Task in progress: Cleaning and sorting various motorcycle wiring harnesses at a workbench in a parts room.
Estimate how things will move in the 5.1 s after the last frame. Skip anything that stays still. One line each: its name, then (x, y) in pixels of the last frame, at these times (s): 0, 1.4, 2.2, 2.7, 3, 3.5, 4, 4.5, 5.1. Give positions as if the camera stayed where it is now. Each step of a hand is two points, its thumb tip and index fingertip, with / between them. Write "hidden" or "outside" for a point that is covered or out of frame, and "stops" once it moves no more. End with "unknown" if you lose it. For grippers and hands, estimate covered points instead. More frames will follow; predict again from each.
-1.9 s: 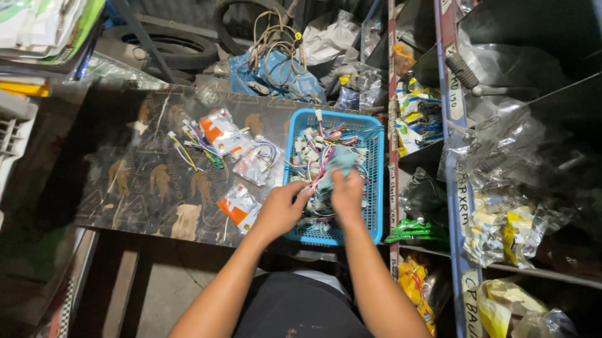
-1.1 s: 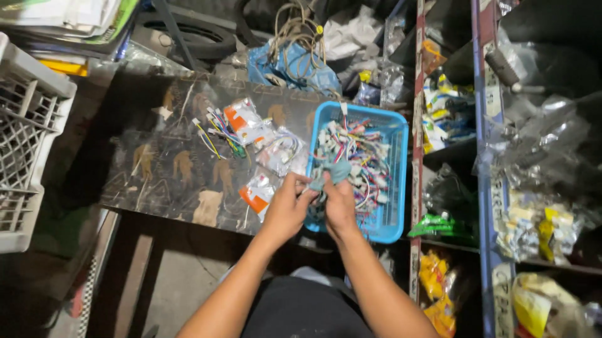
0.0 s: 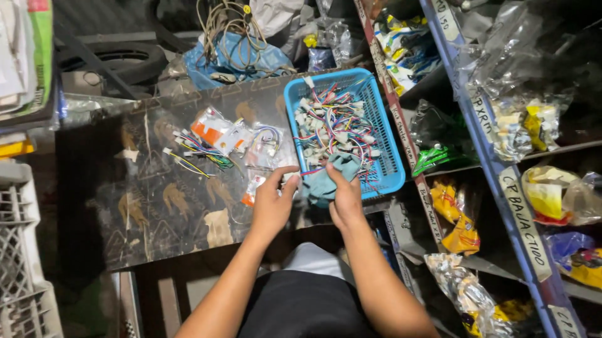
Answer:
teal cleaning cloth: (330, 178) (368, 137) (232, 177) (231, 177) (271, 152) (295, 132) (288, 131) (273, 136) (261, 145)
red-striped wiring harness with white plugs: (309, 173) (354, 179) hidden hidden hidden hidden hidden hidden hidden
dark wiring harness with black plugs: hidden hidden hidden (207, 156) (216, 141) (270, 144) (270, 141) (253, 133) (238, 143)
left hand: (294, 180)/(297, 170) (358, 160)/(334, 128) (222, 182)/(221, 184) (214, 163)/(219, 163) (221, 146)/(229, 142) (272, 155)/(275, 150) (275, 156)/(277, 152) (256, 150)/(258, 149) (235, 140)/(234, 128)
right hand: (325, 164)/(333, 156) (367, 150)/(370, 127) (231, 182)/(231, 163) (231, 180)/(226, 173) (263, 147)/(267, 141) (317, 117)/(294, 117) (281, 135)/(284, 134) (274, 128)/(268, 123) (251, 149)/(258, 156)

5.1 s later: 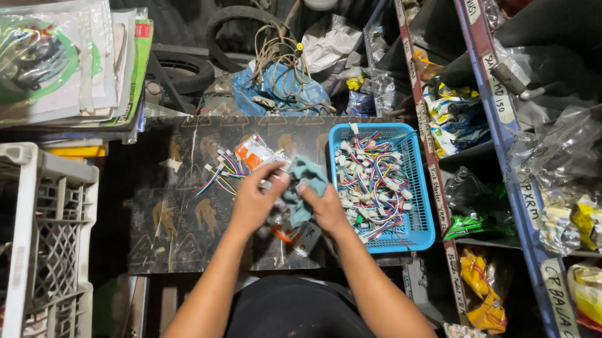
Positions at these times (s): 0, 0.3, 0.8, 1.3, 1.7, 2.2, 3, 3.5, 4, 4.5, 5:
teal cleaning cloth: (306, 186) (307, 184) (316, 189) (300, 189) (310, 195) (301, 196) (330, 195) (377, 211) (423, 203) (404, 194) (402, 188)
dark wiring harness with black plugs: (285, 181) (286, 181) (251, 160) (280, 179) (273, 179) (290, 177) (315, 177) (347, 194) (377, 208) (387, 201) (380, 201)
left hand: (285, 179)/(284, 166) (296, 178)/(293, 172) (233, 137)/(236, 139) (285, 166)/(283, 161) (236, 159)/(242, 158) (288, 167)/(290, 162) (312, 188)/(312, 204) (343, 202)/(338, 208) (366, 208)/(364, 206) (394, 213)/(389, 207) (379, 211)/(373, 205)
right hand: (296, 189)/(301, 196) (293, 185)/(298, 197) (315, 193)/(319, 201) (294, 201)/(291, 203) (310, 203)/(306, 203) (292, 195)/(291, 186) (328, 184)/(327, 189) (398, 185)/(392, 187) (448, 201)/(433, 192) (410, 180)/(402, 181) (396, 181)/(398, 171)

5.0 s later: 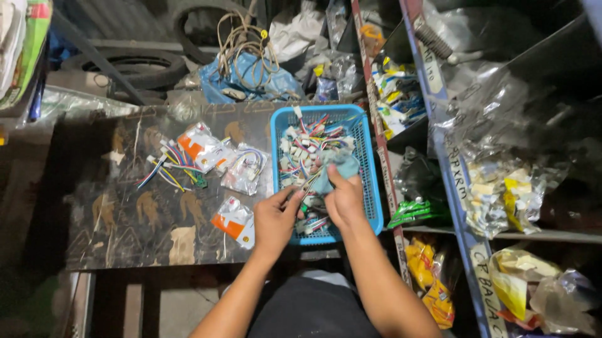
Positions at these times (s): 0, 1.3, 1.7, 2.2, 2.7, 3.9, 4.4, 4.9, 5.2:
teal cleaning cloth: (336, 172) (241, 181) (181, 168) (190, 168) (244, 158) (210, 155) (199, 146) (217, 156) (249, 172)
red, white and blue wiring harness: hidden hidden hidden (165, 151) (213, 155) (178, 143) (160, 128) (216, 140) (252, 151)
left hand: (301, 196)/(299, 190) (215, 193)/(219, 192) (169, 181)/(179, 184) (154, 175)/(161, 176) (206, 170)/(203, 161) (169, 161)/(174, 161) (150, 143)/(163, 147) (204, 162)/(193, 142) (237, 185)/(233, 165)
right hand: (329, 165)/(332, 154) (234, 177)/(238, 181) (187, 176)/(183, 164) (194, 178)/(198, 170) (240, 148)/(246, 146) (204, 132)/(200, 139) (211, 123)/(197, 128) (216, 158)/(215, 158) (247, 175)/(249, 178)

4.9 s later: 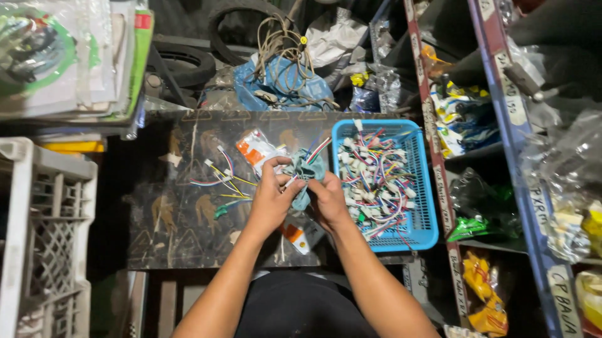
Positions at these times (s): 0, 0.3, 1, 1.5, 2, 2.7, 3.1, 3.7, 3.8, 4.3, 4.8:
teal cleaning cloth: (306, 176) (336, 191) (362, 188) (329, 188) (365, 156) (375, 163) (367, 176) (395, 187) (409, 192) (448, 207) (304, 183)
red, white and blue wiring harness: (309, 161) (343, 172) (358, 194) (336, 162) (328, 173) (332, 170) (347, 187) (380, 198) (390, 203) (394, 224) hidden
left hand: (302, 183)/(287, 162) (333, 205)/(322, 184) (357, 215)/(343, 191) (324, 197)/(313, 165) (319, 198)/(311, 166) (326, 200)/(314, 170) (348, 206)/(337, 168) (379, 213)/(372, 170) (392, 219)/(387, 180) (379, 224)/(375, 195) (277, 222)/(274, 215)
right hand: (305, 178)/(303, 177) (334, 194)/(335, 196) (362, 187)/(365, 188) (327, 183)/(330, 190) (374, 152)/(373, 152) (384, 152)/(382, 152) (365, 170)/(372, 164) (393, 183)/(397, 176) (412, 186)/(412, 181) (458, 195)/(451, 194) (301, 194)/(301, 179)

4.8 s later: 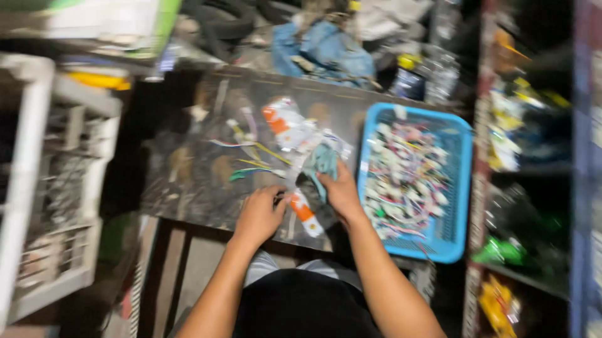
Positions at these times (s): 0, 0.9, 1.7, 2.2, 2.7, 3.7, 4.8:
teal cleaning cloth: (323, 166) (284, 178) (389, 191) (338, 195) (358, 163) (387, 188) (388, 215)
multicolored wiring harness with green plug: (253, 170) (252, 158) (330, 171) (302, 157) (319, 155) (345, 173) (323, 223)
left hand: (286, 200)/(285, 192) (253, 159)/(255, 160) (333, 188)/(346, 186) (300, 175)/(310, 173) (322, 181)/(323, 176) (359, 189)/(356, 194) (331, 250)/(322, 260)
right hand: (317, 177)/(321, 161) (277, 188)/(283, 179) (397, 176)/(388, 170) (336, 190)/(336, 189) (366, 147)/(365, 166) (378, 177)/(379, 186) (396, 200)/(386, 206)

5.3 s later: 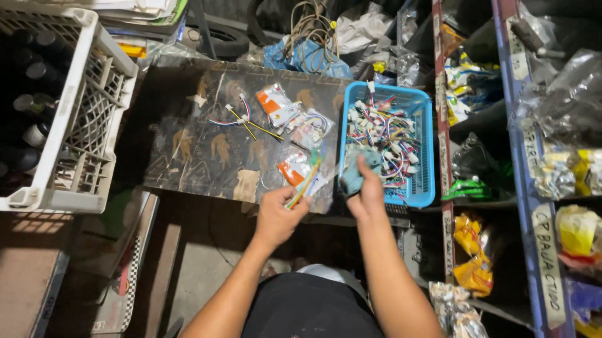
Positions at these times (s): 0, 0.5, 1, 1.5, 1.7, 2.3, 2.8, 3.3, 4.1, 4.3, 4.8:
teal cleaning cloth: (357, 170) (352, 188) (335, 192) (370, 149) (364, 154) (435, 169) (382, 132) (340, 102) (348, 117) (342, 116) (335, 115)
multicolored wiring harness with green plug: (307, 180) (316, 192) (321, 178) (339, 133) (356, 136) (381, 154) (371, 115) (332, 79) (343, 108) (337, 108) (327, 113)
left hand: (308, 200)/(298, 210) (315, 213)/(303, 222) (324, 194)/(313, 204) (348, 152)/(341, 160) (360, 148)/(352, 155) (375, 169)/(371, 166) (355, 124)/(367, 132) (318, 95)/(327, 102) (337, 104)/(333, 117) (332, 108)/(329, 119) (321, 114)/(317, 128)
right hand: (361, 159)/(361, 155) (352, 175)/(353, 170) (326, 185)/(330, 177) (388, 134)/(371, 129) (363, 144)/(356, 148) (450, 159)/(447, 155) (396, 123)/(388, 117) (367, 95)/(340, 86) (360, 102)/(349, 104) (351, 102)/(340, 102) (339, 108)/(331, 105)

